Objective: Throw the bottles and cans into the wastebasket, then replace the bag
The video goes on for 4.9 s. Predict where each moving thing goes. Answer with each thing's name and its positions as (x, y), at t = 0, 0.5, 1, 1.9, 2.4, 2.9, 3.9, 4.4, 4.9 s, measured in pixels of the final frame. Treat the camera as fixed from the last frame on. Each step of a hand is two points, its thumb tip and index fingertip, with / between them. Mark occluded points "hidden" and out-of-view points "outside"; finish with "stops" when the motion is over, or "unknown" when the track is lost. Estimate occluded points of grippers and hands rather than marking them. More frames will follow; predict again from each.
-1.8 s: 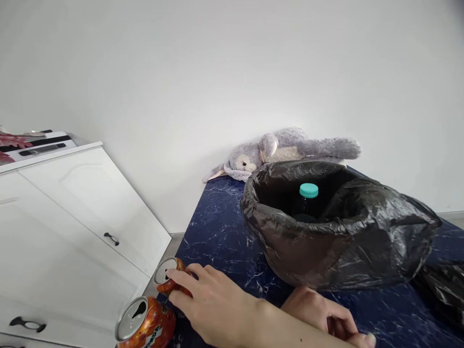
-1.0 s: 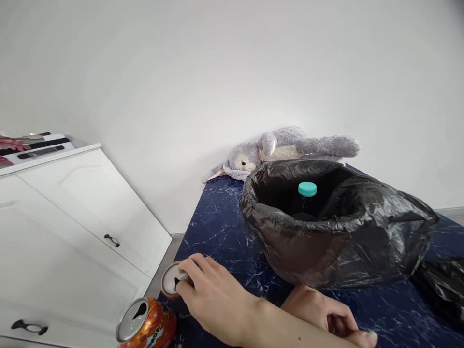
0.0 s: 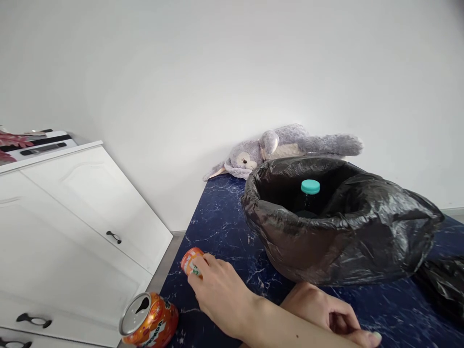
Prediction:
orange soda can: (195, 266) (198, 259) (291, 154) (292, 202) (292, 202) (292, 202) (292, 202) hidden hidden
orange soda can: (150, 322) (150, 322) (150, 322) (150, 322) (148, 320) (151, 320) (180, 288) (221, 172) hidden
left hand: outside/(367, 347) outside/(360, 345) outside (380, 343)/outside stops
right hand: (205, 304)/(194, 283) (219, 283)/(200, 261) (299, 186)/(315, 135) (179, 317)/(176, 309) (146, 345)/(153, 342) (153, 340)/(165, 341) (181, 314)/(184, 318) (253, 208)/(234, 206) unknown

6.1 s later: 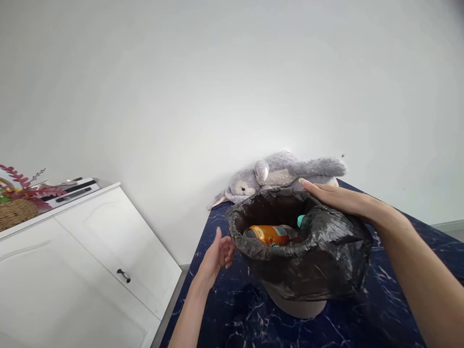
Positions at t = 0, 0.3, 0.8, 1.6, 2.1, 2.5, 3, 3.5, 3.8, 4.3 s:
black trash bag: (301, 246) (307, 241) (310, 231) (305, 231) (309, 218) (297, 231) (286, 230) (278, 220) (278, 215) (276, 207)
left hand: (229, 230)/(238, 251) (235, 210)/(242, 212) (233, 208)/(225, 215) (197, 208)/(192, 208) (199, 210)/(202, 216) (217, 209)/(213, 205) (231, 213)/(231, 208) (244, 224)/(237, 207) (223, 207)/(226, 207) (208, 203)/(212, 209)
right hand: (299, 182)/(299, 191) (300, 181)/(298, 184) (315, 159)/(321, 150) unknown

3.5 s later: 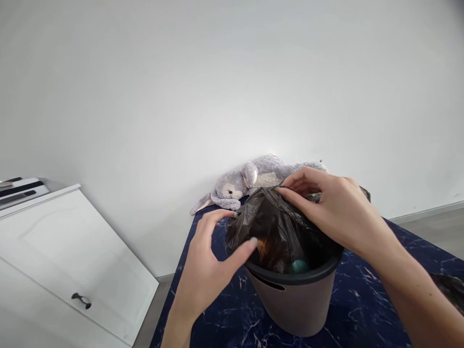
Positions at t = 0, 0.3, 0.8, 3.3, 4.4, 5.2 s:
black trash bag: (283, 232) (282, 227) (280, 218) (289, 218) (262, 245) (279, 252)
left hand: (248, 239)/(236, 218) (219, 218)/(221, 217) (200, 214)/(204, 220) (215, 212)/(227, 209) (233, 244)/(251, 260) (293, 289)/(248, 217)
right hand: (280, 188)/(283, 193) (269, 243)/(258, 183) (334, 178)/(325, 166) (321, 180)/(329, 177) (259, 289)/(244, 193) (257, 215)/(263, 263)

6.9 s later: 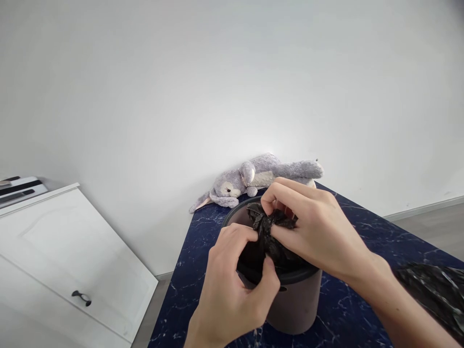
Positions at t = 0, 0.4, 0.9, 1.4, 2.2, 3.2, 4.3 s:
black trash bag: (272, 244) (267, 240) (255, 249) (257, 246) (263, 251) (271, 247) (270, 228)
left hand: (268, 259)/(267, 258) (245, 235)/(263, 226) (243, 226)/(247, 239) (225, 215)/(224, 228) (222, 217)/(222, 230) (223, 216)/(220, 231) (223, 213)/(232, 208)
right hand: (284, 217)/(278, 219) (293, 220)/(288, 234) (281, 242)/(267, 240) (289, 240)/(272, 232) (281, 237)/(282, 231) (291, 228)/(296, 231) (269, 191)/(264, 195)

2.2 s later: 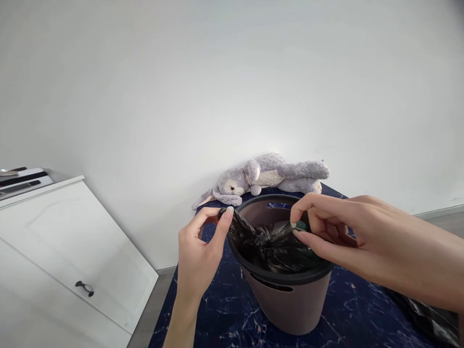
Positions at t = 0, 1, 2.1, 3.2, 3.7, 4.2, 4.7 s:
black trash bag: (276, 246) (282, 244) (283, 223) (460, 204) (365, 218) (355, 222) (383, 228)
left hand: (232, 212)/(231, 225) (231, 211)/(228, 226) (231, 208)/(239, 204) (207, 235)/(212, 219) (224, 259)/(230, 259) (232, 260)/(235, 260) (233, 259)/(234, 259)
right hand: (294, 234)/(295, 228) (303, 225)/(307, 228) (283, 186)/(277, 190) outside (408, 179)/(402, 182) (388, 196)/(391, 194) (451, 333)/(407, 295)

